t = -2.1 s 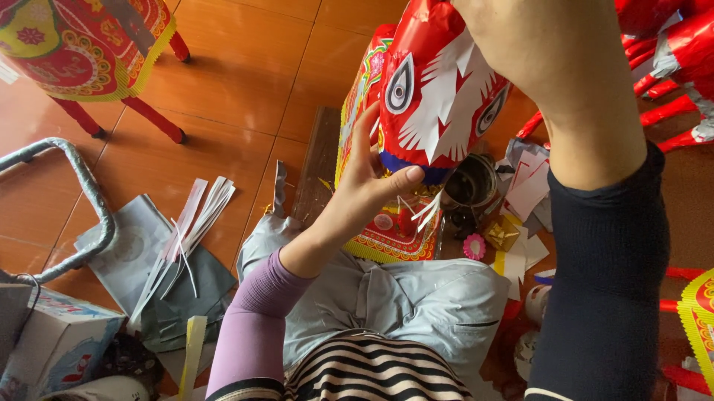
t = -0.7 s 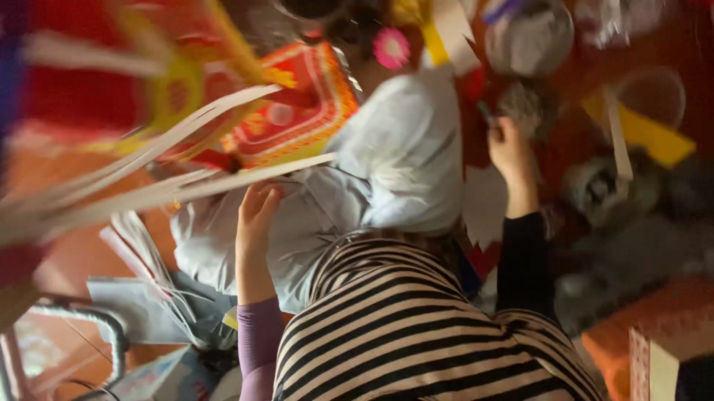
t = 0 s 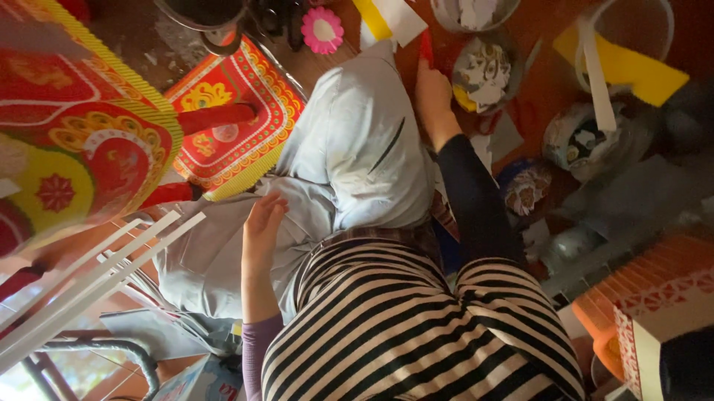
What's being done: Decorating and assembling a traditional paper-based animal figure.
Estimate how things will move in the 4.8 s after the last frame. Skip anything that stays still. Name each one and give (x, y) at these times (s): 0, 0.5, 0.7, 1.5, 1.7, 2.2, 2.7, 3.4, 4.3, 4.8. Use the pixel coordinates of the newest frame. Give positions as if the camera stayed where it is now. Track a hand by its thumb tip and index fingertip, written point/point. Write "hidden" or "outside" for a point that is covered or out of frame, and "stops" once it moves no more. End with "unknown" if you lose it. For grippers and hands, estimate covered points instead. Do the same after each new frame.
red paper ear cone: (426, 49) (244, 169) (246, 201) (276, 212) (276, 213) (271, 216) (244, 213) (249, 249) (255, 225) (254, 227)
red paper ear cone: (426, 49) (247, 168) (251, 202) (291, 214) (288, 215) (290, 223) stops
left hand: (280, 209)/(279, 194) (256, 185)/(256, 171) (251, 209)/(256, 205) (279, 225)/(272, 213) (280, 227)/(275, 215) (279, 224)/(275, 218) (240, 226)/(241, 221) (252, 250)/(264, 246) (251, 239)/(261, 235) (251, 235)/(262, 232)
right hand: (424, 74)/(424, 64) (267, 195)/(263, 191) (215, 155)/(211, 153) (123, 27)/outside (131, 38)/outside (152, 67)/(134, 24) (198, 163)/(172, 148) (259, 249)/(251, 260) (304, 26)/(294, 25) outside

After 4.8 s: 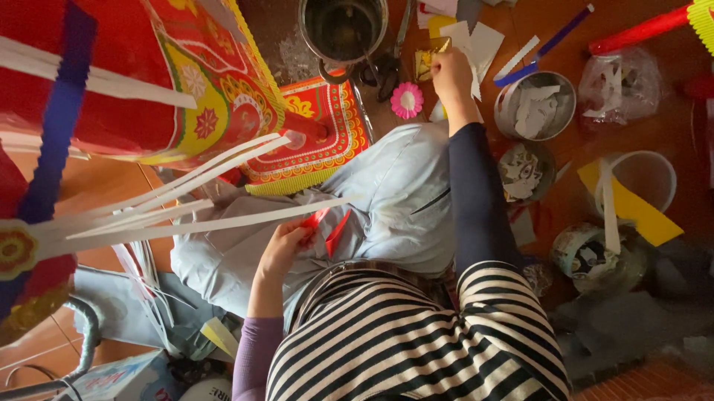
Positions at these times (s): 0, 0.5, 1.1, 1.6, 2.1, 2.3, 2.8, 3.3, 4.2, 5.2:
red paper ear cone: (312, 222) (313, 212) (318, 213) (319, 212) (309, 196) (306, 202) (302, 214) (297, 202) (301, 203) (254, 182)
small gold foil triangle: (443, 47) (440, 46) (437, 45) (436, 42) (398, 65) (384, 75) (349, 101) (312, 127) (311, 131) (326, 119)
small gold foil triangle: hidden hidden hidden (429, 48) hidden hidden hidden (302, 201) (304, 205) hidden
left hand: (306, 227)/(316, 229) (305, 221)/(313, 225) (311, 221)/(321, 222) (313, 220)/(323, 222) (313, 207)/(310, 204) (315, 212)/(304, 194) (313, 218)/(307, 205) (298, 207)/(298, 205) (298, 213)/(298, 207) (339, 245)/(332, 239)
right hand: (437, 63)/(436, 64) (435, 52)/(435, 49) (434, 54)/(436, 51) (433, 53)/(435, 51) (387, 125)/(405, 67) (341, 189)/(338, 123) (323, 199)/(288, 156) (313, 197)/(316, 131) (308, 195)/(318, 133) (315, 187)/(333, 122)

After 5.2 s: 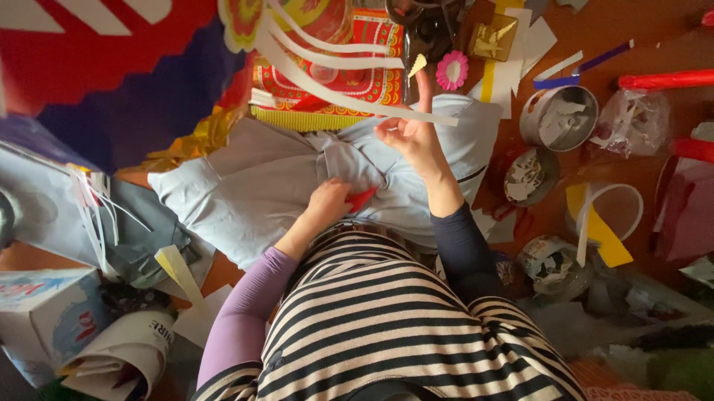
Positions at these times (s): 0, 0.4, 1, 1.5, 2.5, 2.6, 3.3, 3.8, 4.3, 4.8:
red paper ear cone: (360, 199) (366, 159) (355, 146) (347, 142) (342, 156) (343, 155) (358, 161) (358, 168) (363, 160) (352, 137)
small gold foil triangle: (417, 65) (384, 121) (366, 124) (354, 126) (339, 143) hidden hidden hidden hidden (371, 129)
left hand: (353, 202)/(347, 194) (364, 163)/(365, 155) (351, 155)/(360, 144) (344, 150)/(353, 145) (336, 165)/(342, 165) (335, 164)/(341, 165) (351, 162)/(357, 163) (352, 167)/(359, 170) (350, 161)/(359, 165) (347, 144)/(356, 148)
right hand: (376, 134)/(419, 71) (371, 158)/(380, 133) (387, 165)/(382, 126) (385, 154)/(376, 113) (413, 6)/outside (418, 9)/outside (371, 167)/(361, 163) (390, 170)/(377, 170) (405, 161)/(399, 159) (415, 129)/(416, 120)

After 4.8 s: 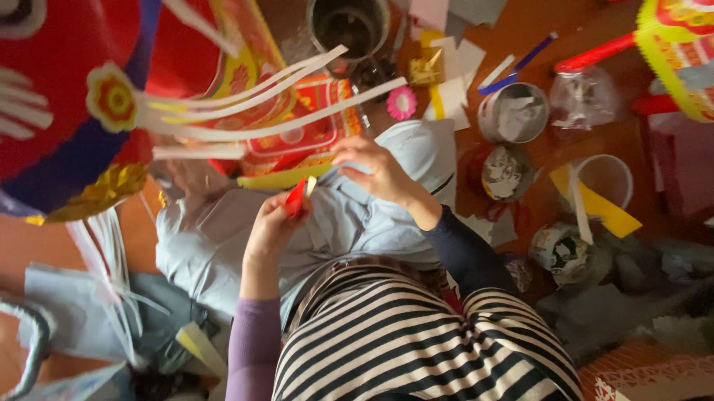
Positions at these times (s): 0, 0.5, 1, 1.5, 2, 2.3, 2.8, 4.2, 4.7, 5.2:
red paper ear cone: (297, 197) (306, 194) (317, 192) (303, 187) (251, 211) (256, 213) (285, 193) (298, 190) (299, 194) (300, 196)
small gold foil triangle: (310, 185) (317, 181) hidden hidden hidden hidden hidden hidden hidden (298, 197)
left hand: (294, 204)/(304, 205) (299, 202)/(312, 203) (314, 198)/(328, 199) (298, 194)/(312, 193) (243, 217)/(256, 209) (248, 222)/(257, 210) (287, 209)/(283, 196) (293, 199)/(296, 200) stops
right hand: (340, 174)/(336, 167) (333, 182)/(329, 174) (334, 181)/(331, 177) (343, 170)/(340, 165) (329, 160)/(324, 158) (324, 156)/(307, 143) (301, 192)/(297, 190) (299, 196)/(295, 156) (301, 194)/(300, 156) (304, 191)/(304, 152)

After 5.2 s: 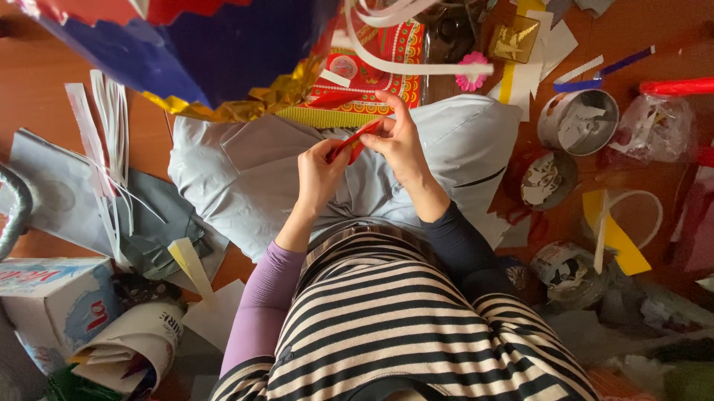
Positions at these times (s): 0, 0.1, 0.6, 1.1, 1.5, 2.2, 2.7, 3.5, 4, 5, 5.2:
red paper ear cone: (332, 99) (332, 99) (332, 99) (332, 99) (348, 90) (410, 123) (397, 126) (384, 114) (343, 96) (321, 97) (324, 95)
red paper ear cone: (356, 140) (356, 141) (354, 152) (354, 140) (340, 135) (368, 119) (370, 128) (362, 115) (337, 98) (329, 94) (330, 93)
small gold foil triangle: (354, 140) (354, 141) (358, 152) (357, 139) (340, 128) (372, 105) hidden hidden hidden hidden hidden
thin glue applicator stick: hidden hidden hidden hidden hidden hidden outside outside (425, 113) (395, 140) (394, 130)
left hand: (348, 147)/(348, 145) (348, 148)/(348, 147) (349, 160)/(341, 145) (347, 170)/(365, 149) (345, 162)/(351, 145) (368, 124)/(372, 129) (369, 131)/(371, 139) (367, 131)/(376, 132) (348, 114)/(357, 114) (332, 114)/(345, 108) (329, 113)/(341, 107)
right hand: (362, 137)/(377, 94) (364, 137)/(378, 94) (372, 135)/(384, 101) (359, 117)/(358, 88) (343, 102)/(350, 104) (392, 131)/(391, 105) outside (491, 12)/(478, 9) (453, 146)/(444, 136) (430, 157)/(420, 142) (434, 149)/(426, 135)

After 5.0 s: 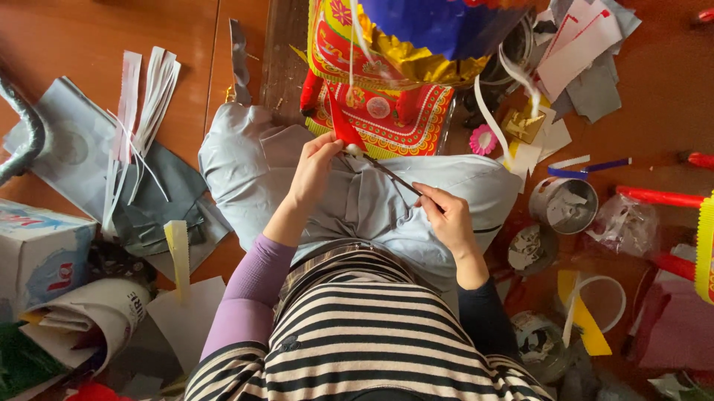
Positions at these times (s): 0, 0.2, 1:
red paper ear cone: (344, 126) (345, 126) (334, 114)
left hand: (340, 141)/(353, 138) (337, 140)/(350, 137) (336, 147)/(339, 146)

